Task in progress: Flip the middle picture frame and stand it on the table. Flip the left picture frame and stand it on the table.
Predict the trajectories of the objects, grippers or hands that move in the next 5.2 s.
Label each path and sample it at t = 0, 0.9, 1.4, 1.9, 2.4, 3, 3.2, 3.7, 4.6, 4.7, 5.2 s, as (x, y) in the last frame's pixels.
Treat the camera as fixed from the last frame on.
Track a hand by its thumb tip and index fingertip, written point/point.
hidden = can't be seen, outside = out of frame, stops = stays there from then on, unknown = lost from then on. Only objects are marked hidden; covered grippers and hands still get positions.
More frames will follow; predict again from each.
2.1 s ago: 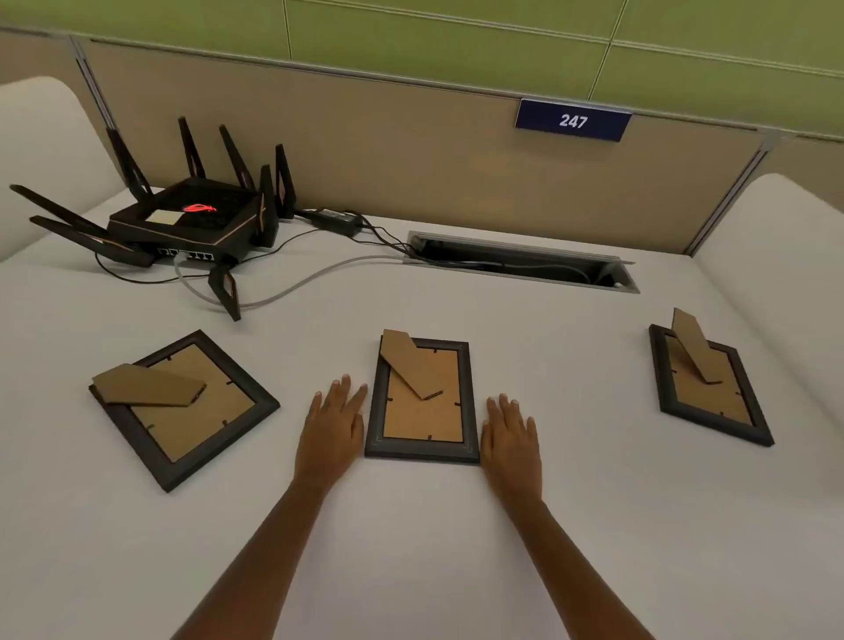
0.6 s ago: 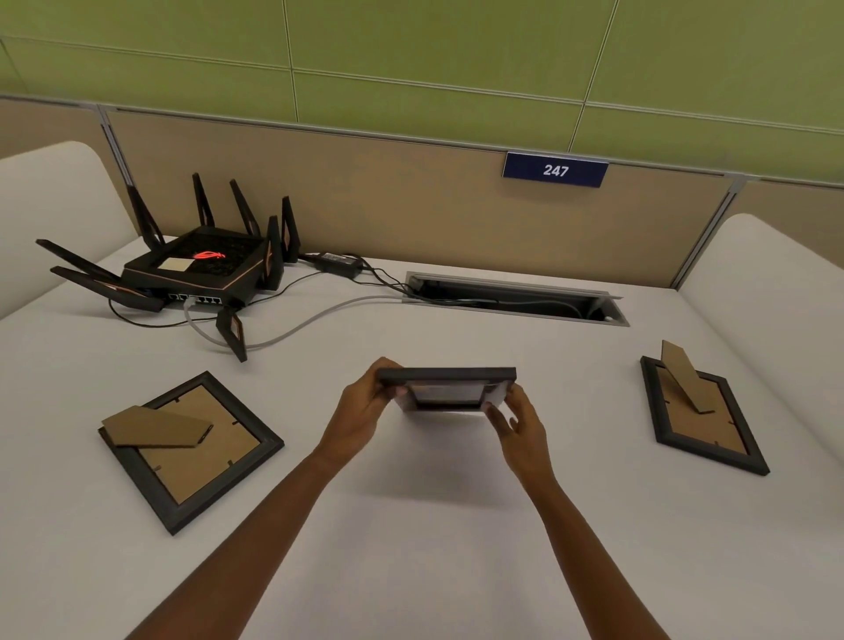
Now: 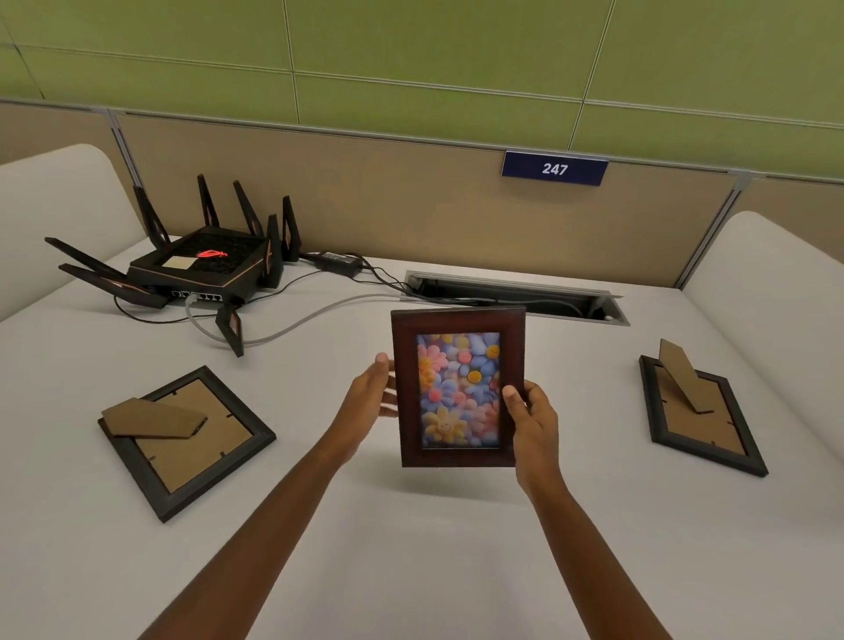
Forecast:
dark wooden frame with donut picture: (186, 439) (186, 439) (186, 439) (186, 439) (186, 439) (186, 439) (186, 439) (193, 433) (214, 371) (209, 364) (253, 336)
left hand: (384, 354)/(410, 367) (389, 355)/(424, 359) (402, 357)/(430, 361) (395, 376)/(390, 363) (351, 396)/(332, 393) (228, 470)/(195, 453) (197, 448)/(146, 447) (156, 440)/(133, 442) (165, 373)/(172, 371) (168, 362)/(172, 363) (171, 328)/(211, 357)
right hand: (512, 386)/(505, 382) (499, 385)/(491, 380) (500, 383)/(490, 379) (527, 381)/(533, 367) (411, 377)/(402, 366) (261, 450)/(272, 411) (255, 454)/(268, 412) (270, 447)/(259, 416) (260, 372)/(252, 354) (265, 363)/(251, 351) (296, 335)/(289, 332)

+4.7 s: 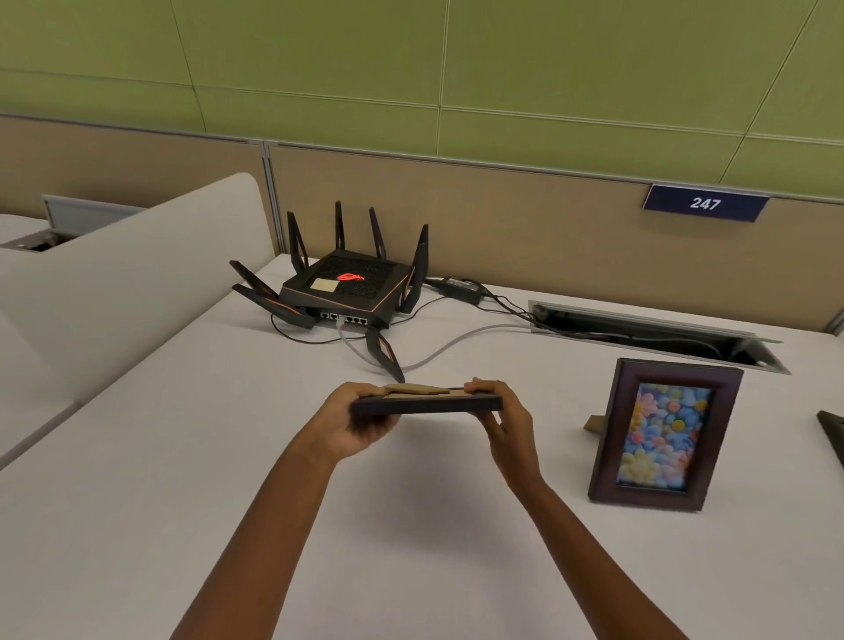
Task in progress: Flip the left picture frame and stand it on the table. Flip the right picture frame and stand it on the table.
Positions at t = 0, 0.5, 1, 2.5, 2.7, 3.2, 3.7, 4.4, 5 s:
dark wooden frame with donut picture: (426, 400) (472, 375) (468, 385) (460, 399) stops
dark wooden frame with Happy Birthday picture: (833, 435) (833, 435) (833, 435) (833, 435) (833, 435) (833, 435) (833, 435) (833, 435) outside
left hand: (386, 395)/(395, 397) (378, 359)/(407, 389) (404, 356)/(438, 383) (455, 341)/(436, 303) (546, 391)/(535, 340) (794, 522)/(772, 464) outside/(804, 489) outside outside
right hand: (470, 400)/(466, 389) (509, 376)/(510, 374) (509, 374)/(506, 371) (549, 395)/(549, 380) (608, 413)/(596, 405) (813, 486)/(794, 480) outside outside outside

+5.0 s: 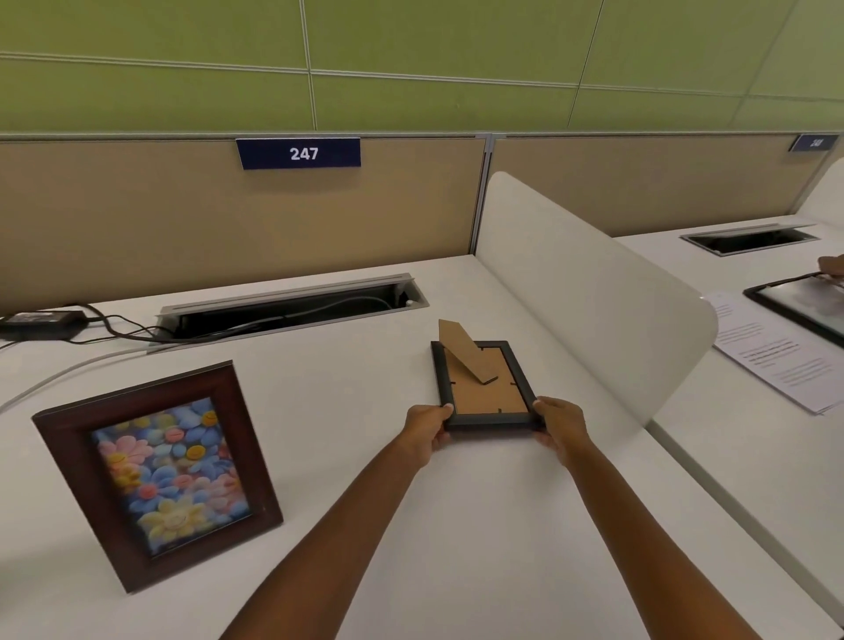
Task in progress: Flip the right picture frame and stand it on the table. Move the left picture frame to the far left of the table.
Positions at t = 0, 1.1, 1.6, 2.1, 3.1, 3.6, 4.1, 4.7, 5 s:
dark wooden frame with Happy Birthday picture: (484, 384) (462, 380) (433, 391) (406, 395) (398, 396) stops
left hand: (453, 409)/(451, 415) (396, 366)/(412, 393) (341, 373)/(388, 398) (327, 372)/(372, 365) (347, 400)/(319, 353) (308, 438)/(273, 370) (119, 472)/(78, 402) outside outside
right hand: (537, 407)/(534, 403) (500, 386)/(502, 380) (469, 393)/(464, 374) (440, 390)/(435, 374) (450, 385)/(465, 363) (375, 395)/(384, 375) (156, 458)/(150, 425) outside outside

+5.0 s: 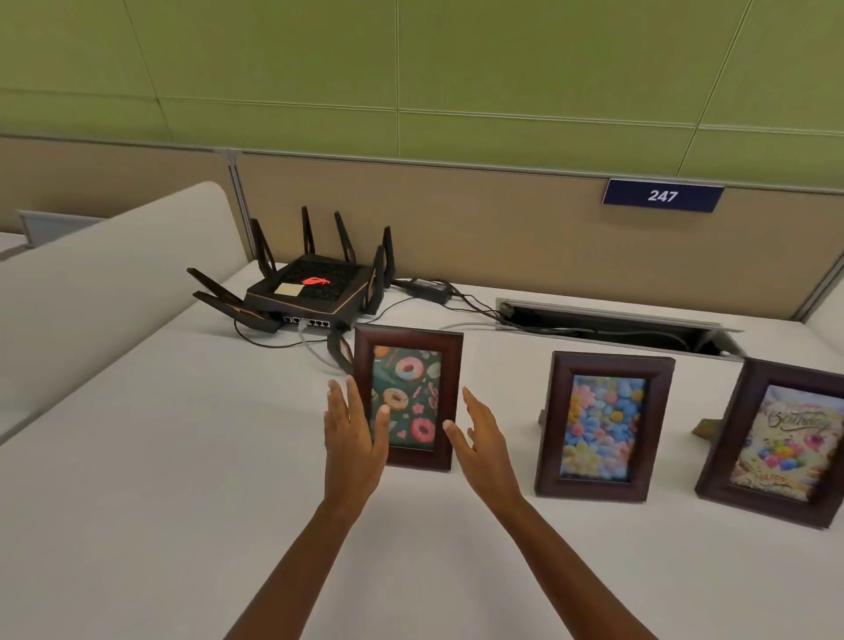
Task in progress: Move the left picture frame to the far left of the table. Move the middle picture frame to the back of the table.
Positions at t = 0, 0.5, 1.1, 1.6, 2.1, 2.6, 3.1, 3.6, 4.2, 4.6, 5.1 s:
dark wooden frame with donut picture: (405, 397) (411, 398) (405, 399) (327, 349) (233, 312) (189, 316) (188, 328) (191, 329) (201, 338) stops
left hand: (387, 404)/(350, 375) (368, 396)/(361, 380) (356, 400)/(357, 397) (270, 356)/(277, 351) (182, 323)/(189, 321) (143, 327)/(149, 323) (145, 339)/(149, 335) (151, 347)/(134, 341) (214, 395)/(186, 379) (302, 388)/(282, 366) (470, 358)/(449, 327)
right hand: (445, 420)/(463, 387) (441, 397)/(444, 392) (420, 411)/(416, 396) (343, 354)/(343, 341) (250, 315)/(247, 301) (203, 319)/(202, 310) (205, 334)/(201, 324) (211, 352)/(234, 325) (264, 403)/(268, 373) (329, 410)/(336, 380) (490, 353)/(498, 313)

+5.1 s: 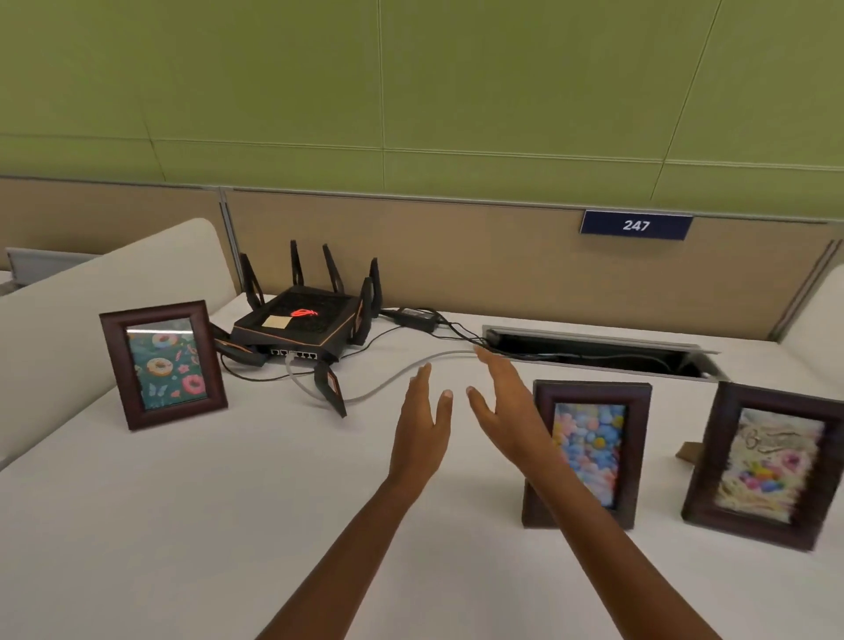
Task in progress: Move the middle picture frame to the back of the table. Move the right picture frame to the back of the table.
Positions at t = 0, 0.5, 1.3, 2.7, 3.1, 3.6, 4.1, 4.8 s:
dark wooden frame with flower picture: (588, 453) (588, 453) (583, 455) (494, 352) stops
left hand: (449, 389)/(429, 359) (532, 415)/(518, 395) (537, 424)/(561, 429) (460, 328)/(473, 334) (468, 330)/(484, 337) (469, 344)/(477, 354) (481, 432)/(457, 427) (555, 476)/(525, 457)
right hand: (468, 384)/(475, 344) (631, 389)/(645, 352) (614, 452)/(607, 447) (517, 347)/(515, 345) (523, 351)/(520, 349) (524, 364)/(532, 355) (544, 438)/(546, 415) (619, 479)/(599, 481)

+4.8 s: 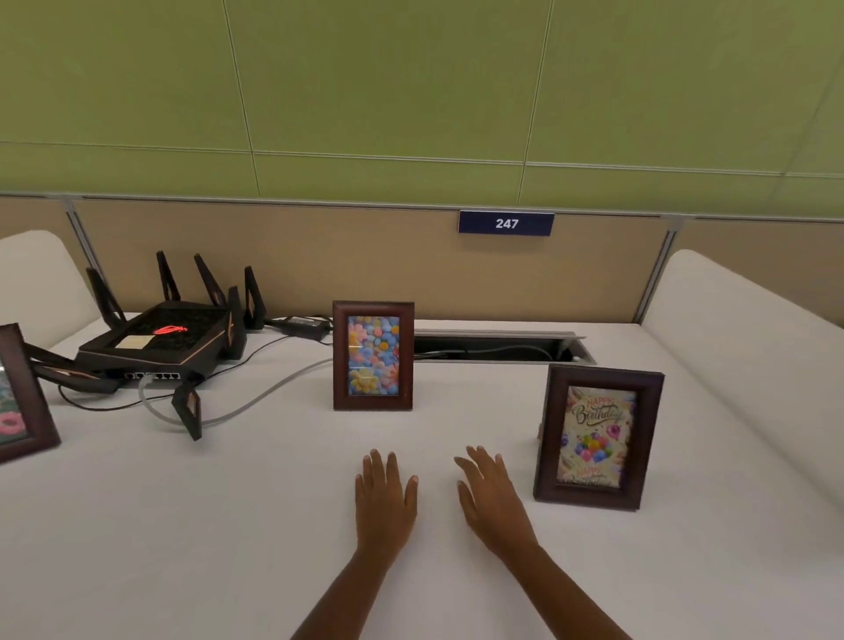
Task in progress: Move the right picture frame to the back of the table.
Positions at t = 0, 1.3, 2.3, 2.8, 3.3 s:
dark wooden frame with Happy Birthday picture: (597, 437) (590, 436) (620, 404) (638, 370) (641, 369)
left hand: (413, 473)/(392, 457) (566, 461)/(547, 431) (593, 402)/(596, 391) (616, 369)/(620, 362) (621, 367)/(619, 364)
right hand: (466, 468)/(458, 472) (639, 435)/(626, 441) (641, 418)/(632, 406) (656, 380)/(647, 370) (660, 381)/(652, 372)

